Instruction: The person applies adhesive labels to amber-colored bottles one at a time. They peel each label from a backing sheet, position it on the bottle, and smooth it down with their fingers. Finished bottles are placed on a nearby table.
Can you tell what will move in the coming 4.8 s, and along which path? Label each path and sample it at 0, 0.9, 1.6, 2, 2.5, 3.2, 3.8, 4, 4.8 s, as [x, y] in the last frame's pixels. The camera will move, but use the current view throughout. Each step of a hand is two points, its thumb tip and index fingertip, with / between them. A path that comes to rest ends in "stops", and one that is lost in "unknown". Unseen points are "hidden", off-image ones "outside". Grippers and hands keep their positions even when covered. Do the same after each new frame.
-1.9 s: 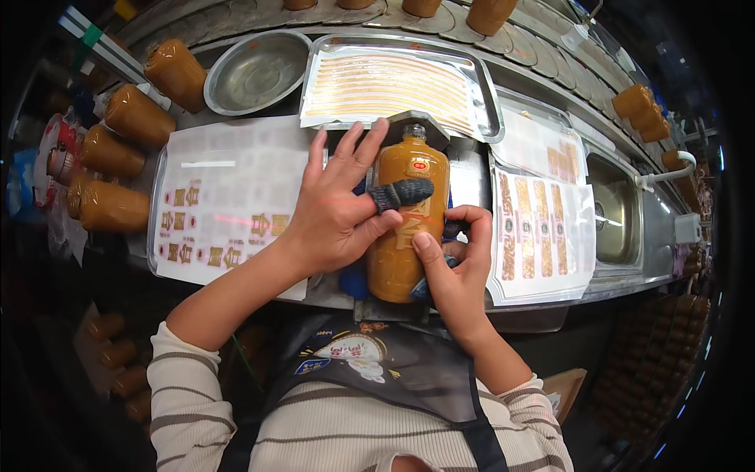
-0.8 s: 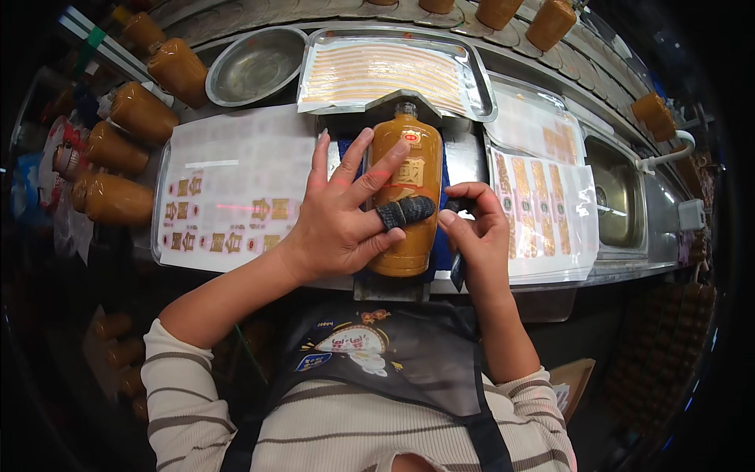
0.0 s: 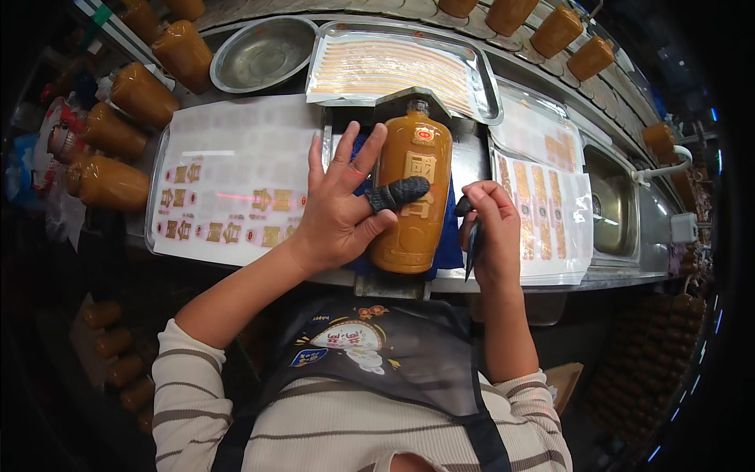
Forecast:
amber bottle with gold characters: [412, 191] [412, 186] [407, 192] [404, 190] [406, 194] [408, 188] [410, 187] [402, 185] [395, 188]
dark blue scraper: [473, 248] [407, 270] [463, 221] [455, 232] [447, 233] [405, 169] [472, 202] [471, 209] [565, 257]
left hand: [398, 219]/[405, 197] [409, 197]/[399, 173] [396, 212]/[419, 195] [390, 239]/[403, 218] [379, 186]/[380, 170] [374, 272]/[378, 255] [398, 187]/[393, 162] [400, 204]/[380, 163] [381, 200]/[369, 160]
right hand: [470, 190]/[464, 190] [428, 268]/[432, 250] [462, 212]/[475, 200] [451, 218]/[468, 200] [439, 222]/[455, 207] [401, 200]/[395, 190] [458, 195]/[469, 188] [465, 206]/[473, 196] [557, 234]/[592, 217]

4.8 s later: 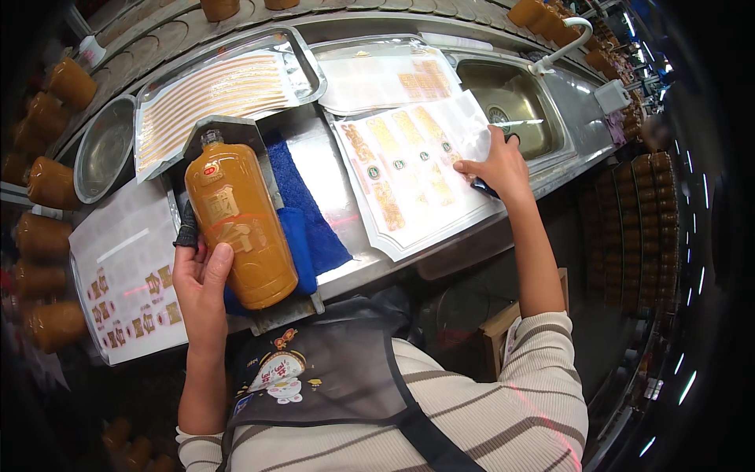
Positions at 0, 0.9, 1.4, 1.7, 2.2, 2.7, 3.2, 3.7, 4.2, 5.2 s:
amber bottle with gold characters: [239, 222] [226, 231] [226, 231] [226, 231] [226, 231] [226, 231] [226, 231] [227, 236] [226, 237] [214, 246]
dark blue scraper: [484, 186] [513, 220] [365, 318] [363, 284] [361, 274] [354, 274] [351, 269] [334, 278] [333, 275] [347, 264]
wide gold label with green emblem: [447, 147] [435, 183] [270, 317] [258, 270] [265, 267] [266, 266] [269, 265] [265, 267] [267, 266] [271, 263]
left hand: [223, 246]/[208, 208] [278, 237]/[275, 189] [237, 326]/[224, 291] [217, 283]/[191, 239] [223, 277]/[200, 238] [227, 276]/[202, 234] [221, 271]/[209, 250] [240, 268]/[216, 217] [242, 267]/[219, 218] [261, 276]/[226, 223]
right hand: [463, 168]/[497, 131] [466, 184]/[485, 170] [332, 295]/[348, 287] [307, 246]/[321, 245] [308, 239]/[322, 237] [303, 239]/[316, 237] [301, 236]/[311, 234] [288, 249]/[299, 215] [285, 242]/[298, 212] [303, 232]/[307, 225]

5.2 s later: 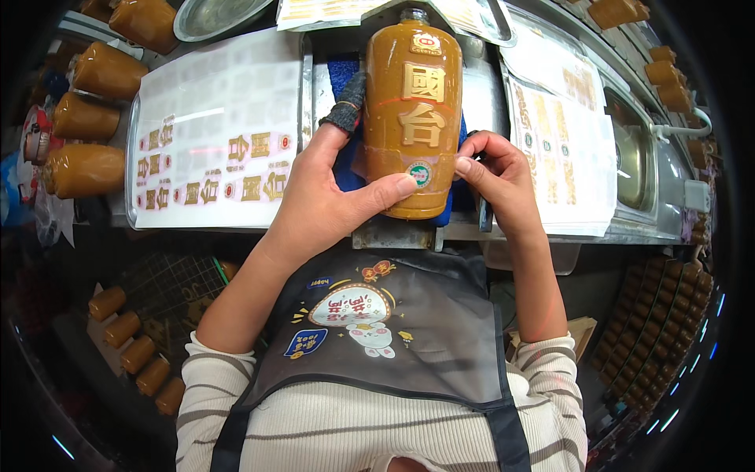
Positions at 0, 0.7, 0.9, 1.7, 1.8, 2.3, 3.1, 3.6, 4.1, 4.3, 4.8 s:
amber bottle with gold characters: [413, 116] [408, 120] [413, 120] [412, 121] [413, 120] [415, 119] [409, 114] [412, 118] [404, 122] [410, 120] [428, 112]
dark blue scraper: [485, 212] [472, 243] [467, 252] [471, 256] [467, 257] [515, 202] [472, 202] [492, 215] [412, 203] [434, 208] [408, 308]
wide gold label with green emblem: [419, 175] [425, 172] [428, 172] [422, 169] [420, 169] [423, 170] [418, 174] [424, 172] [429, 165] [433, 168] [458, 162]
left hand: [412, 183]/[381, 109] [394, 173]/[370, 104] [392, 191]/[369, 110] [392, 188]/[368, 111] [391, 190]/[366, 111] [395, 190]/[371, 108] [420, 163]/[389, 116] [414, 233]/[408, 198] [363, 232]/[348, 209] [381, 215]/[363, 156] [424, 207]/[413, 112]
right hand: [455, 160]/[458, 155] [446, 177]/[473, 136] [439, 193]/[465, 148] [455, 193]/[457, 171] [452, 193]/[457, 169] [526, 161]/[516, 153] [472, 177]/[490, 159] [475, 218]/[493, 200] [416, 254]/[392, 240] [443, 248]/[423, 238] [407, 293]/[378, 258]

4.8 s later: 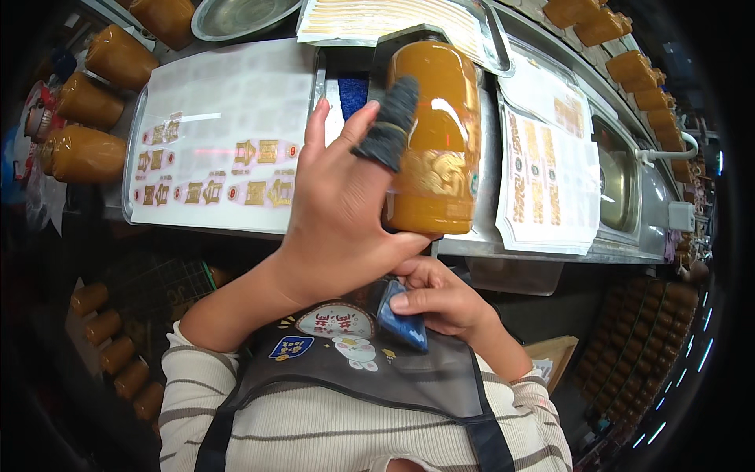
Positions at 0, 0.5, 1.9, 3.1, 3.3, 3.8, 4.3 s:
amber bottle with gold characters: [433, 132] [415, 135] [418, 135] [409, 135] stops
dark blue scraper: [402, 315] [437, 251] [365, 220] [480, 189] [464, 179] [452, 230] [456, 248]
wide gold label with green emblem: [454, 178] [416, 187] [418, 188] [411, 188] [417, 195] [426, 194] [409, 190]
left hand: [420, 220]/[416, 131] [417, 181]/[385, 118] [360, 161]/[354, 114] [410, 236]/[386, 133] [400, 239]/[378, 146] [422, 228]/[399, 120] [410, 177]/[364, 125]
right hand: [402, 300]/[374, 268] [440, 250]/[443, 189] [387, 250]/[355, 230] [461, 195]/[468, 177] [461, 192]/[469, 172] [459, 222]/[474, 201] [438, 178]/[439, 183]

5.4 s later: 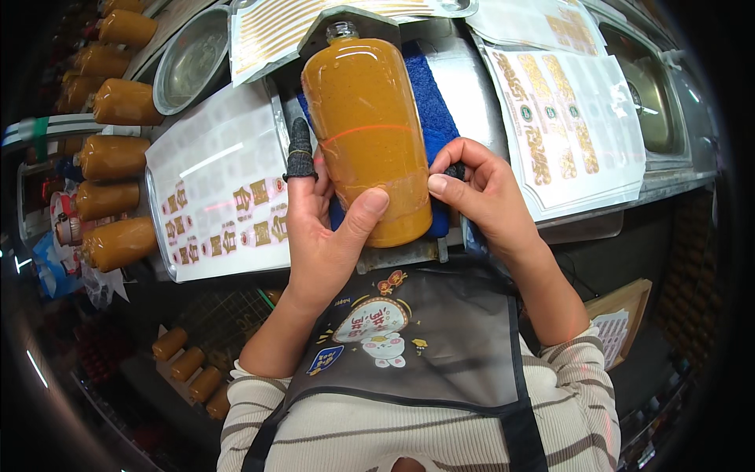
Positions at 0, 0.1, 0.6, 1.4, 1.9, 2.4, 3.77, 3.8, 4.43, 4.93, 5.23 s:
amber bottle with gold characters: [367, 138] [368, 138] [366, 139] [371, 138] [368, 137] [367, 136] [386, 136] [381, 137] [377, 136] [389, 133] [389, 131]
dark blue scraper: [473, 236] [474, 236] [472, 253] [477, 253] [460, 244] [464, 239] [465, 202] [468, 191] [474, 182] [455, 241] [449, 239]
wide gold label with green emblem: [395, 195] [395, 195] [396, 197] [400, 199] [388, 199] [381, 197] [371, 202] [367, 203] [387, 197] [374, 195] [396, 190]
left hand: [381, 187]/[341, 155] [380, 188]/[340, 155] [382, 192]/[338, 148] [387, 187]/[344, 152] [400, 192]/[349, 156] [409, 200]/[352, 163] [402, 230]/[327, 140] [401, 231]/[326, 142] [399, 229]/[324, 132] [403, 218]/[336, 130] [389, 225]/[398, 187]
right hand: [429, 180]/[434, 173] [427, 179]/[433, 171] [430, 195]/[434, 178] [436, 188]/[447, 181] [418, 178]/[432, 162] [424, 182]/[432, 160] [453, 184]/[464, 161] [457, 179]/[467, 160] [463, 175]/[477, 151] [460, 251]/[457, 242] [446, 243]/[448, 233]

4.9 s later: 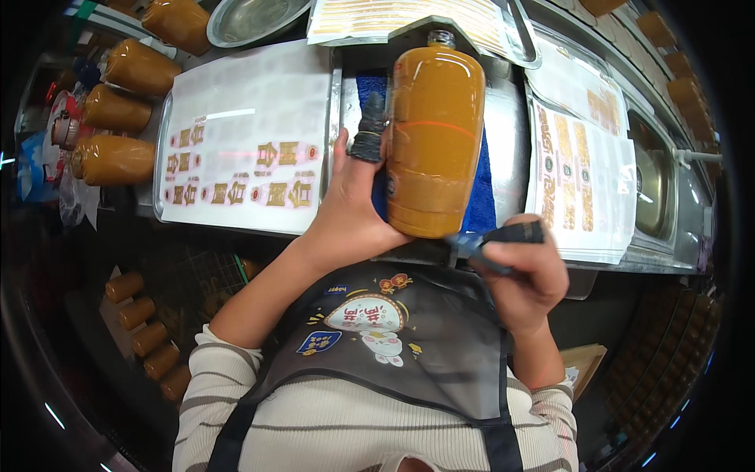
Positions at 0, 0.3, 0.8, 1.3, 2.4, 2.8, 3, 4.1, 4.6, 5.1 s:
dark blue scraper: [478, 248] [473, 244] [439, 256] [473, 255] [555, 71] [537, 257] [518, 310] hidden hidden hidden
wide gold label with green emblem: [410, 189] [432, 190] [448, 194] hidden [431, 191] [431, 191] [431, 191] [431, 178] [433, 181] [438, 180]
thin gold strip label: hidden hidden hidden hidden outside [514, 213] [457, 240] [432, 224] [433, 223] [426, 218]
left hand: [424, 219]/[395, 118] [409, 223]/[435, 187] [404, 220]/[410, 150] [425, 234]/[458, 134] outside [461, 201]/[466, 104] [413, 228]/[408, 177] [408, 217]/[386, 146] [418, 218]/[392, 148] [402, 231]/[394, 188]
right hand: [476, 259]/[485, 247] [465, 250]/[479, 236] [456, 266]/[451, 251] [460, 259]/[473, 252] [542, 28]/outside [552, 227]/[550, 233] [494, 249]/[501, 253] [444, 223]/[467, 231] stops

